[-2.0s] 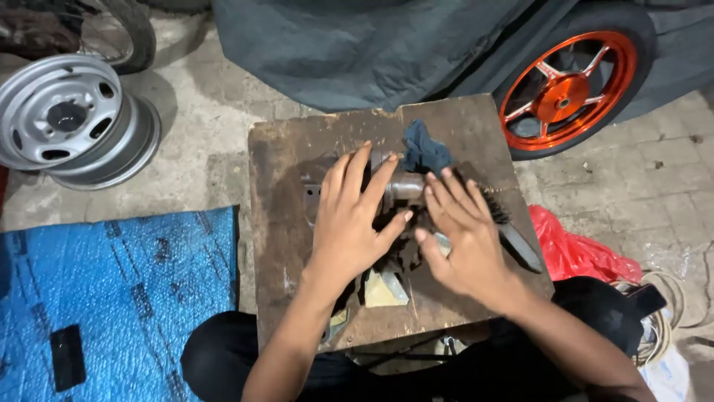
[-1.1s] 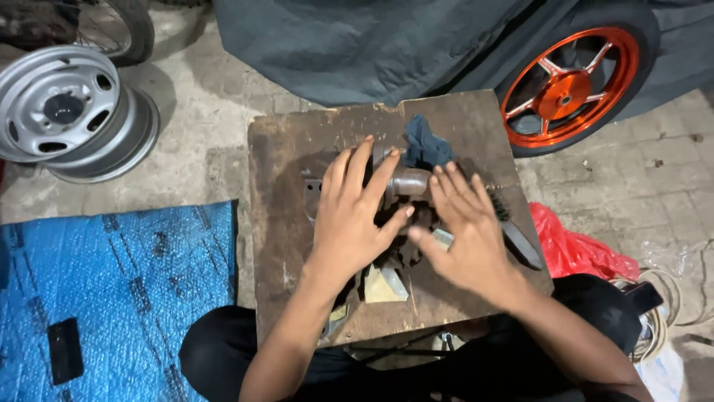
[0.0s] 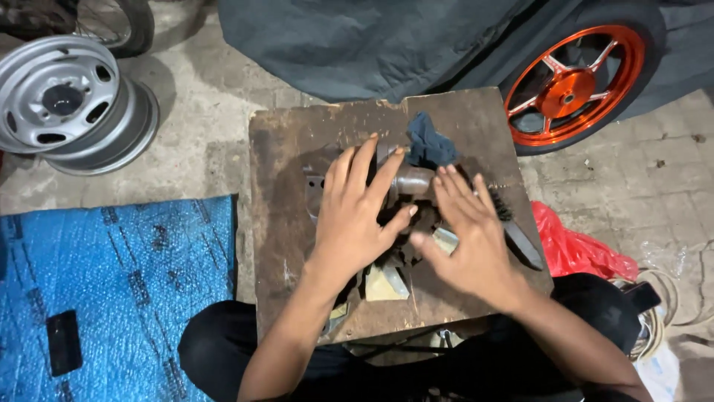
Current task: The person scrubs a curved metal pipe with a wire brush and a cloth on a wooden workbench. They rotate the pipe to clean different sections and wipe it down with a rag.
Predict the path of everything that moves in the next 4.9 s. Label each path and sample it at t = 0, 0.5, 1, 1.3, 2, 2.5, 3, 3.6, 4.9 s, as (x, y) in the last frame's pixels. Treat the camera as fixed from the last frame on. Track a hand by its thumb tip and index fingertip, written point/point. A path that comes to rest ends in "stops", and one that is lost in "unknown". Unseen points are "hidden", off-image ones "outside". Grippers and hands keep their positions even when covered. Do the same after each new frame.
left hand: (411, 208)/(400, 152) (411, 208)/(401, 151) (410, 208)/(401, 154) (407, 207)/(403, 151) (414, 212)/(404, 155) (405, 206)/(410, 156) (402, 202)/(408, 155) (406, 212)/(414, 162) (398, 205)/(403, 154)
right hand: (410, 235)/(434, 179) (412, 212)/(438, 165) (404, 217)/(416, 168) (390, 241)/(399, 188) (424, 197)/(423, 172) (450, 178)/(440, 174) (450, 181)/(444, 175) (450, 178)/(447, 184) (431, 159)/(408, 136)

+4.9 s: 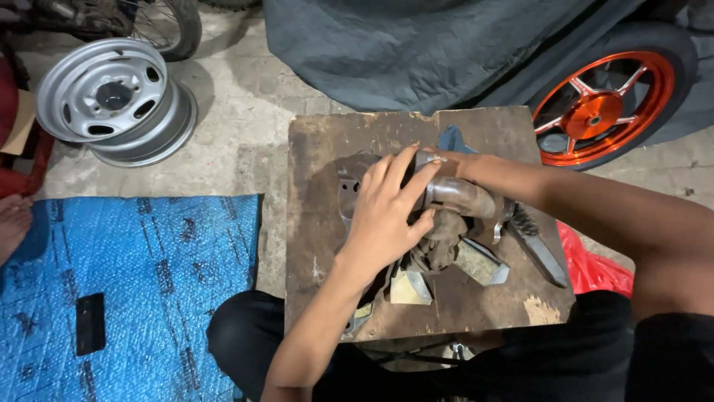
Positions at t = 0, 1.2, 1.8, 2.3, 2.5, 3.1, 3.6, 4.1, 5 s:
rusty curved metal exhaust pipe: (430, 191) (435, 190) (433, 189) (409, 188) (406, 184) (373, 175) (386, 185) (405, 191) (407, 188)
brown rag: (440, 237) (440, 237) (440, 237) (440, 237) (440, 237) (440, 237) (440, 237) (408, 245) (437, 245)
white rag: hidden (464, 150) (464, 165) stops
left hand: (430, 211)/(441, 161) (431, 211)/(443, 164) (430, 210)/(438, 160) (389, 254)/(360, 202) (380, 255)/(343, 198) (367, 252)/(313, 190) (372, 255)/(332, 206) (468, 276)/(448, 230) (459, 266)/(461, 258)
right hand: (454, 171)/(432, 148) (460, 160)/(455, 139) (473, 162)/(475, 160) (467, 206)/(482, 162) (469, 206)/(484, 159) (460, 206)/(470, 133) (473, 225)/(483, 155) (475, 225)/(483, 164) (474, 224)/(478, 168)

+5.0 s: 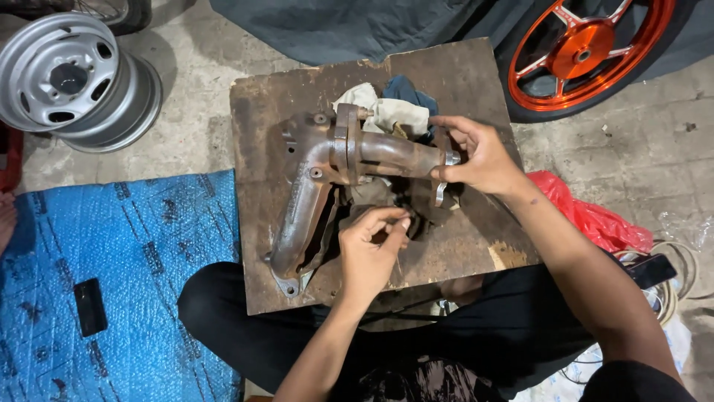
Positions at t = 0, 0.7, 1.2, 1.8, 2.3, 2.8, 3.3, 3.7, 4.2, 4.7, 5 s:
rusty curved metal exhaust pipe: (353, 148) (348, 146) (350, 147) (350, 147) (352, 141) (291, 130) (255, 117) (296, 104) (303, 101) (325, 112) (322, 129)
blue cloth: (408, 92) (408, 92) (408, 92) (408, 92) (408, 92) (408, 92) (408, 92) (408, 92) (408, 92) (427, 111) (400, 93)
small piece of sandpaper: (398, 221) (402, 218) (415, 211) (454, 147) (458, 129) (444, 94) (378, 68) (376, 65) (410, 123) hidden hidden
left hand: (407, 221)/(408, 213) (405, 222)/(403, 208) (408, 216)/(402, 197) (341, 187)/(323, 163) (326, 183)/(309, 128) (287, 173)/(249, 117) (275, 172)/(225, 125) (332, 135)/(285, 60) (353, 127)/(292, 86) (309, 110)/(311, 89) (349, 136)/(342, 109)
right hand: (430, 178)/(429, 119) (432, 163)/(447, 113) (423, 216)/(418, 204) (448, 148)/(451, 145) (464, 125)/(456, 134) (445, 86)/(437, 97) (382, 61)/(378, 72) (379, 62)/(375, 70) (410, 127)/(408, 138) (432, 166)/(433, 151) (411, 164)/(402, 154)

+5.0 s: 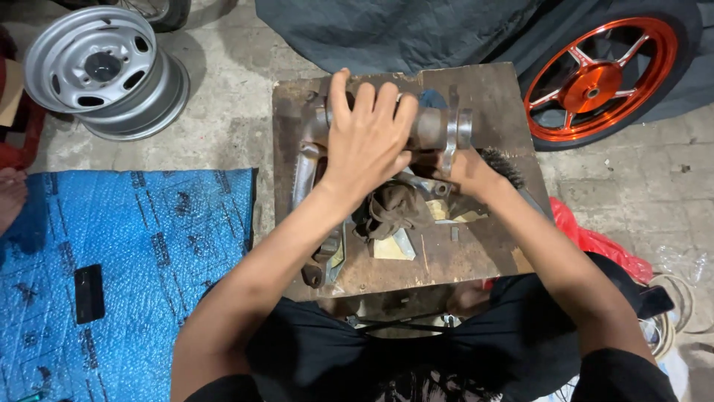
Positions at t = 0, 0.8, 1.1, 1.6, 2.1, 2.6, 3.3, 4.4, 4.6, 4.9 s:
rusty curved metal exhaust pipe: (374, 125) (383, 140) (390, 138) (397, 137) stops
brown rag: (395, 209) (395, 209) (395, 209) (395, 209) (411, 203) (425, 198) (411, 194) (421, 213) (424, 211) (422, 203)
white rag: (450, 127) (450, 127) (450, 127) (475, 125) (453, 129) (436, 133) stops
small piece of sandpaper: hidden (479, 126) (479, 120) (481, 120) (495, 124) (473, 150) (431, 170) hidden hidden hidden
left hand: (392, 136)/(394, 109) (445, 128)/(438, 138) (444, 137)/(442, 139) (450, 110)/(449, 114) (465, 155)/(473, 143) (401, 198)/(403, 196) (393, 186)/(397, 186) (406, 227)/(410, 191) (406, 231)/(408, 191) (397, 229)/(403, 189)
right hand: (437, 173)/(428, 163) (482, 117)/(487, 118) (485, 116)/(490, 116) (486, 117)/(492, 111) (507, 118)/(515, 118) (484, 154)/(489, 138) (433, 178)/(442, 175) (431, 198)/(430, 198) (446, 182)/(447, 181) (420, 210)/(425, 214)

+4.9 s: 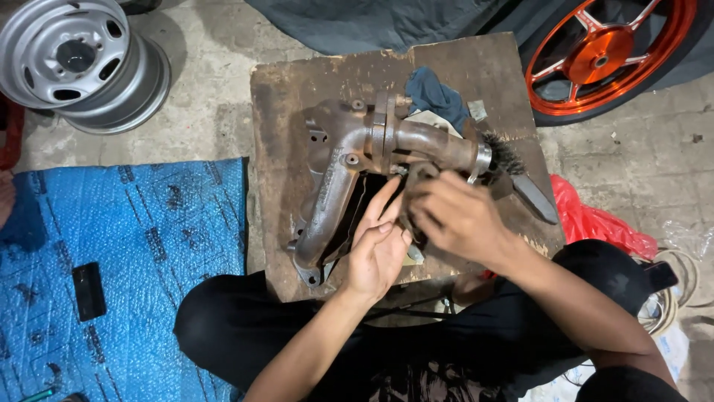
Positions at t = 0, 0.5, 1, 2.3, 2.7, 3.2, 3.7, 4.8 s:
rusty curved metal exhaust pipe: (379, 133) (379, 133) (372, 134) (389, 129) (393, 127) stops
small piece of sandpaper: hidden (470, 139) hidden hidden (420, 133) hidden hidden hidden
left hand: (389, 226)/(395, 182) (399, 231)/(394, 177) (339, 197)/(320, 145) (394, 151)/(405, 107) (397, 151)/(402, 110) (398, 148)/(403, 112) (397, 147)/(402, 112) (402, 151)/(401, 114)
right hand: (413, 204)/(419, 207) (472, 142)/(476, 146) (422, 151)/(425, 130) (411, 142)/(414, 127) (420, 132)/(421, 130) (420, 124)/(422, 125) (412, 127)/(418, 125) (423, 135)/(426, 136)

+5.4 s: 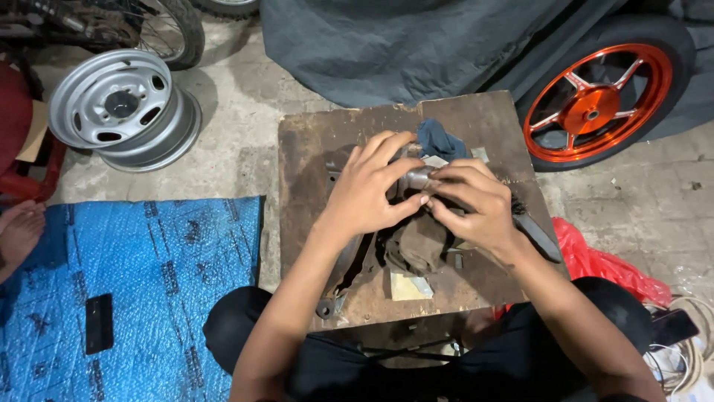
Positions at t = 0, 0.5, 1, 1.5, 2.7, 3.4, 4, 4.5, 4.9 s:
right hand: (427, 194)/(432, 187) (432, 189)/(433, 191) (432, 183)/(432, 187) (435, 175)/(436, 179) (433, 166)/(430, 174) (428, 177)/(428, 183) (428, 170)/(431, 176) (433, 168)/(430, 172) (427, 178)/(427, 183)

